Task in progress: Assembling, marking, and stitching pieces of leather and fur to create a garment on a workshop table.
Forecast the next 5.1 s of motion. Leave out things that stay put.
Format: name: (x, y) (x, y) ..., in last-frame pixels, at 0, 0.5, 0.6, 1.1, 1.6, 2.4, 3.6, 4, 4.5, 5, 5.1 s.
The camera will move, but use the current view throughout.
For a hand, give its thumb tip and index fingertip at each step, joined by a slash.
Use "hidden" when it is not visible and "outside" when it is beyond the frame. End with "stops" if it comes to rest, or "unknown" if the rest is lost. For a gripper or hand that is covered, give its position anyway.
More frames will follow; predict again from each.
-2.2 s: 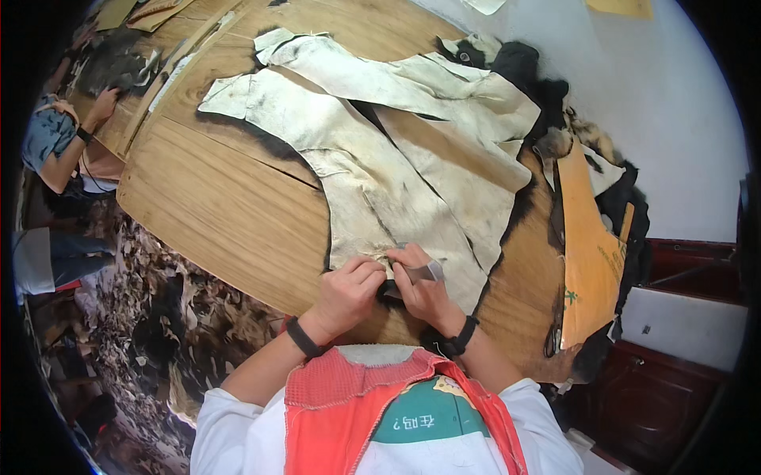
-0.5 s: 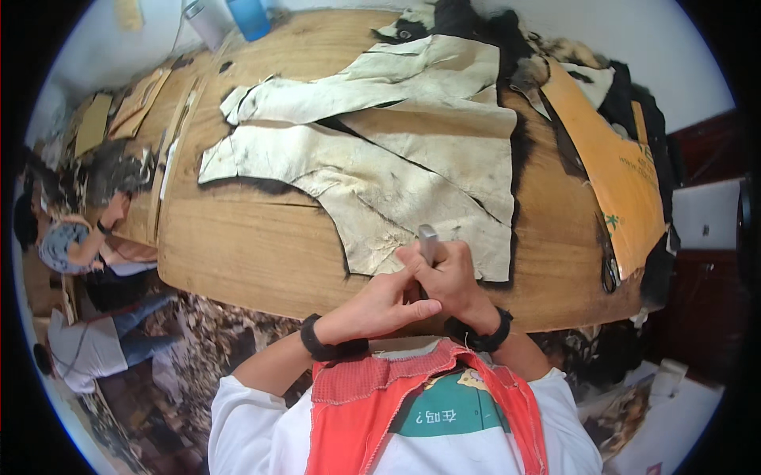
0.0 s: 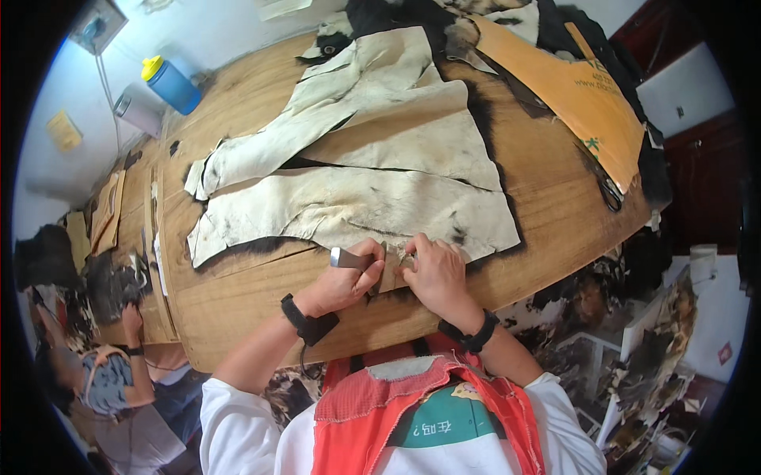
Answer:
metal fur knife with flared blade: (353, 261) (360, 257) (363, 253) (357, 267) (323, 294) (472, 297) (472, 153) (500, 266) (457, 244) (444, 254) (450, 257)
large cream hide vest panel with black fur: (363, 211) (369, 210) (370, 210) (370, 214) (371, 219) (371, 219) (358, 195) (366, 207) (355, 210) stops
left hand: (383, 265)/(381, 264) (386, 262)/(383, 259) (388, 260)/(385, 256) (386, 276)/(381, 274) (352, 297)/(346, 300) (436, 353)/(446, 320) (344, 172)/(359, 171) (392, 259)/(382, 260) (428, 278)/(425, 277) (425, 277)/(424, 273) (419, 276)/(416, 276)
right hand: (406, 267)/(413, 253) (402, 259)/(405, 255) (402, 258)/(404, 256) (404, 255)/(407, 256) (430, 334)/(437, 326) (446, 313)/(446, 287) (473, 169)/(471, 170) (502, 267)/(502, 263) (439, 255)/(428, 250) (433, 265)/(423, 255) (440, 270)/(430, 260)

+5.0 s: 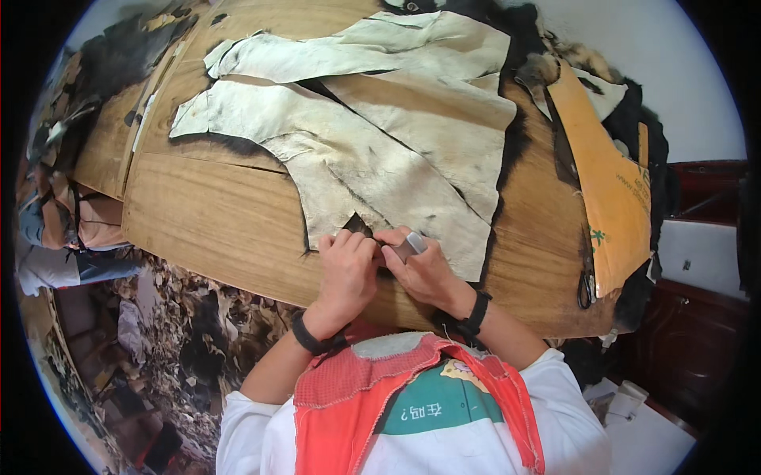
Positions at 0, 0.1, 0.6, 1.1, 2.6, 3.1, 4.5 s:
metal fur knife with flared blade: (404, 248) (408, 255) (535, 215) (533, 230) stops
large black fur scrap: hidden hidden hidden (665, 147) (601, 94) (611, 95) (611, 95)
left hand: (375, 259)/(375, 255) (369, 255)/(366, 253) (312, 233)/(304, 183) (300, 246)/(288, 193) (290, 262)/(259, 229) stops
right hand: (388, 252)/(384, 237) (393, 260)/(388, 246) (515, 220)/(518, 209) (539, 200)/(541, 199) (625, 97)/(635, 98) (497, 45)/(495, 40) (541, 50)/(541, 45)

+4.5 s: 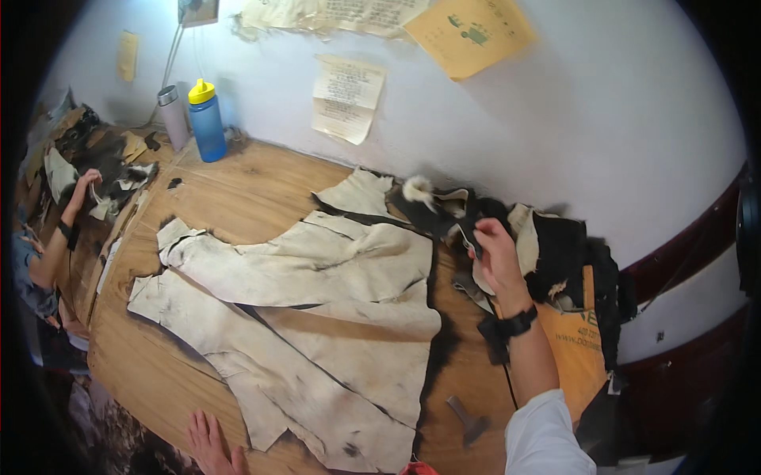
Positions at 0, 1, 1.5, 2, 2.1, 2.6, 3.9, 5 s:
black and white fluffy fur scrap: (480, 264) (447, 279) (448, 279) (448, 278) (448, 278) (484, 276) (267, 463) outside
triangular cream and black fur scrap: (357, 197) (357, 197) (352, 193) (441, 195) (438, 193) (386, 199) stops
left hand: (240, 445)/(212, 415) (237, 441)/(210, 411) (241, 444)/(213, 415) (242, 445)/(214, 414) (240, 444)/(213, 413) (243, 436)/(218, 408) (248, 445)/(255, 433) outside
right hand: (476, 234)/(477, 229) (468, 277)/(473, 265) (374, 221)/(365, 213) (448, 172)/(449, 160) (452, 167)/(450, 156) (502, 271)/(501, 262) (314, 468)/(306, 447) outside

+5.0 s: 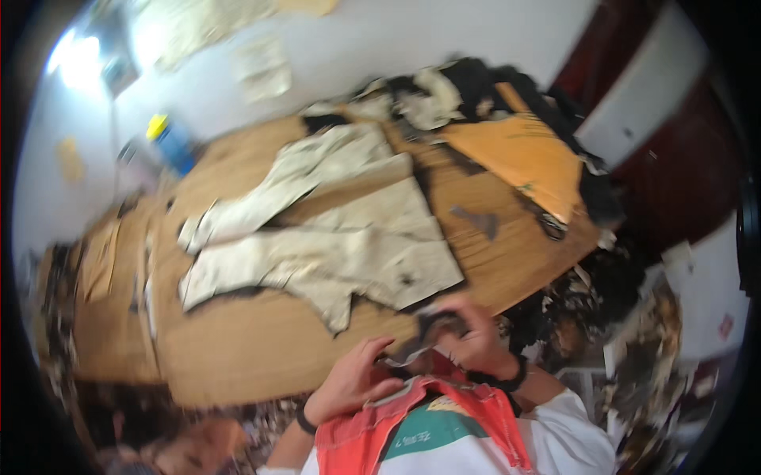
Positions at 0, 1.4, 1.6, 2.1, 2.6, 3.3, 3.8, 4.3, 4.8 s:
black and white fluffy fur scrap: (430, 330) (419, 166) stops
orange pattern template: (529, 157) (552, 120) (548, 131) (526, 147) stops
cream hide patch piece: hidden (525, 189) (525, 189) (525, 189) (549, 152) (493, 244) (489, 246) (430, 299) (352, 331)
left hand: (401, 379)/(396, 349) (410, 261)/(393, 229) (421, 270)/(406, 234) (460, 262)/(452, 235) (481, 252)/(480, 232) (480, 250)/(464, 248) (487, 260)/(475, 263) (398, 310)/(394, 300) (308, 317)/(304, 310)
right hand: (434, 332)/(436, 315) (594, 118)/(591, 110) (598, 121)/(594, 116) (538, 138)/(536, 132) (566, 156)/(560, 145) (488, 204)/(476, 186) (486, 203)/(479, 201) (477, 261)/(480, 266) (399, 320)/(411, 316)

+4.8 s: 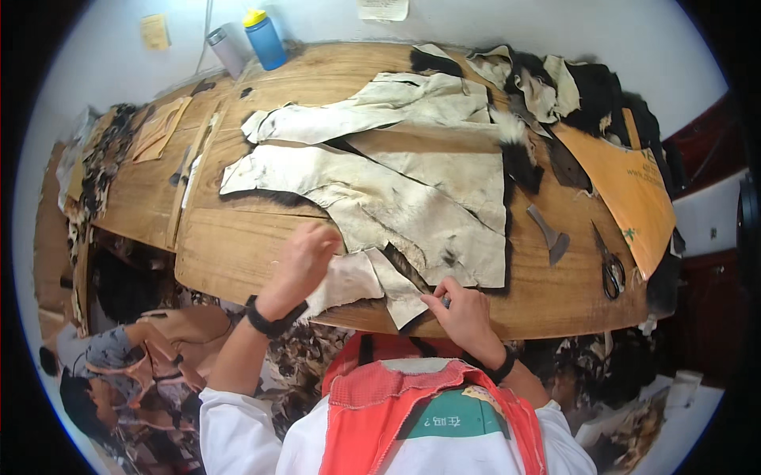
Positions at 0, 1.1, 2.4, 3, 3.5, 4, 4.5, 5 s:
metal fur knife with flared blade: (549, 235) (549, 235) (549, 235) (549, 235) (549, 235) (549, 235) (545, 213) (299, 229)
cream hide patch piece: (375, 283) (382, 285) (374, 271) (377, 279) (379, 271) (367, 264) (301, 255) (287, 264)
left hand: (338, 249)/(337, 241) (366, 263)/(359, 260) (367, 283)/(352, 245) (386, 304)/(379, 303) (367, 278)/(355, 270) (330, 267)/(324, 265) (283, 255)/(269, 250) (289, 237)/(289, 237)
right hand: (424, 295)/(438, 298) (427, 304)/(437, 311) (398, 288)/(397, 270) (403, 294)/(401, 278) (398, 290)/(400, 270) (533, 233)/(534, 210) (545, 219)/(546, 201) (312, 222)/(304, 219)

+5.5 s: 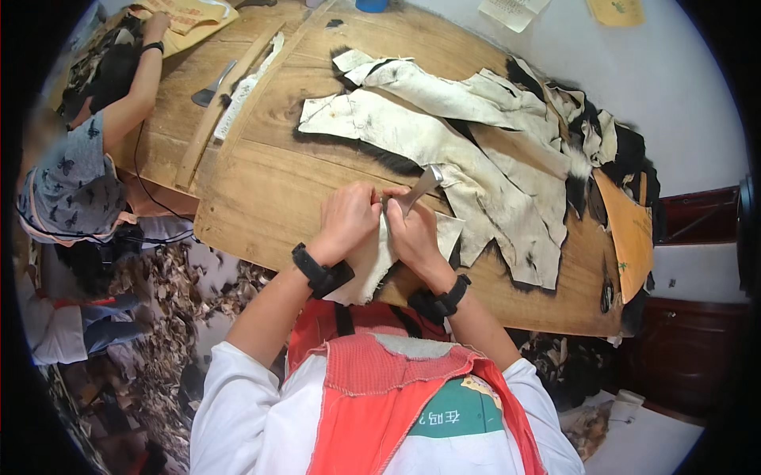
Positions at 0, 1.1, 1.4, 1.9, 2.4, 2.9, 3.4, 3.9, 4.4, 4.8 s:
metal fur knife with flared blade: (413, 194) (417, 241) (537, 220) (567, 258) (571, 274) stops
cream hide patch piece: (386, 247) (461, 245) (461, 245) (477, 253) (510, 282) (499, 279) (498, 287) (487, 275) (463, 274) (466, 271)
ragged cream hide offcut: hidden (352, 192) (509, 92) stops
left hand: (377, 204)/(370, 204) (375, 114)/(374, 119) (457, 112)/(442, 106) (416, 238)/(408, 233) (465, 265)/(458, 246) (493, 307)/(489, 264) (486, 298)/(479, 248) (473, 270)/(457, 247) (447, 250)/(437, 254) (434, 260)/(426, 252)
right hand: (393, 201)/(388, 194) (398, 257)/(384, 247) (521, 238)/(519, 223) (558, 263)/(566, 252) (500, 297)/(503, 295) (507, 298)/(509, 301) (503, 276)/(499, 250) (507, 287)/(514, 247) (470, 292)/(468, 254) (474, 289)/(473, 252)

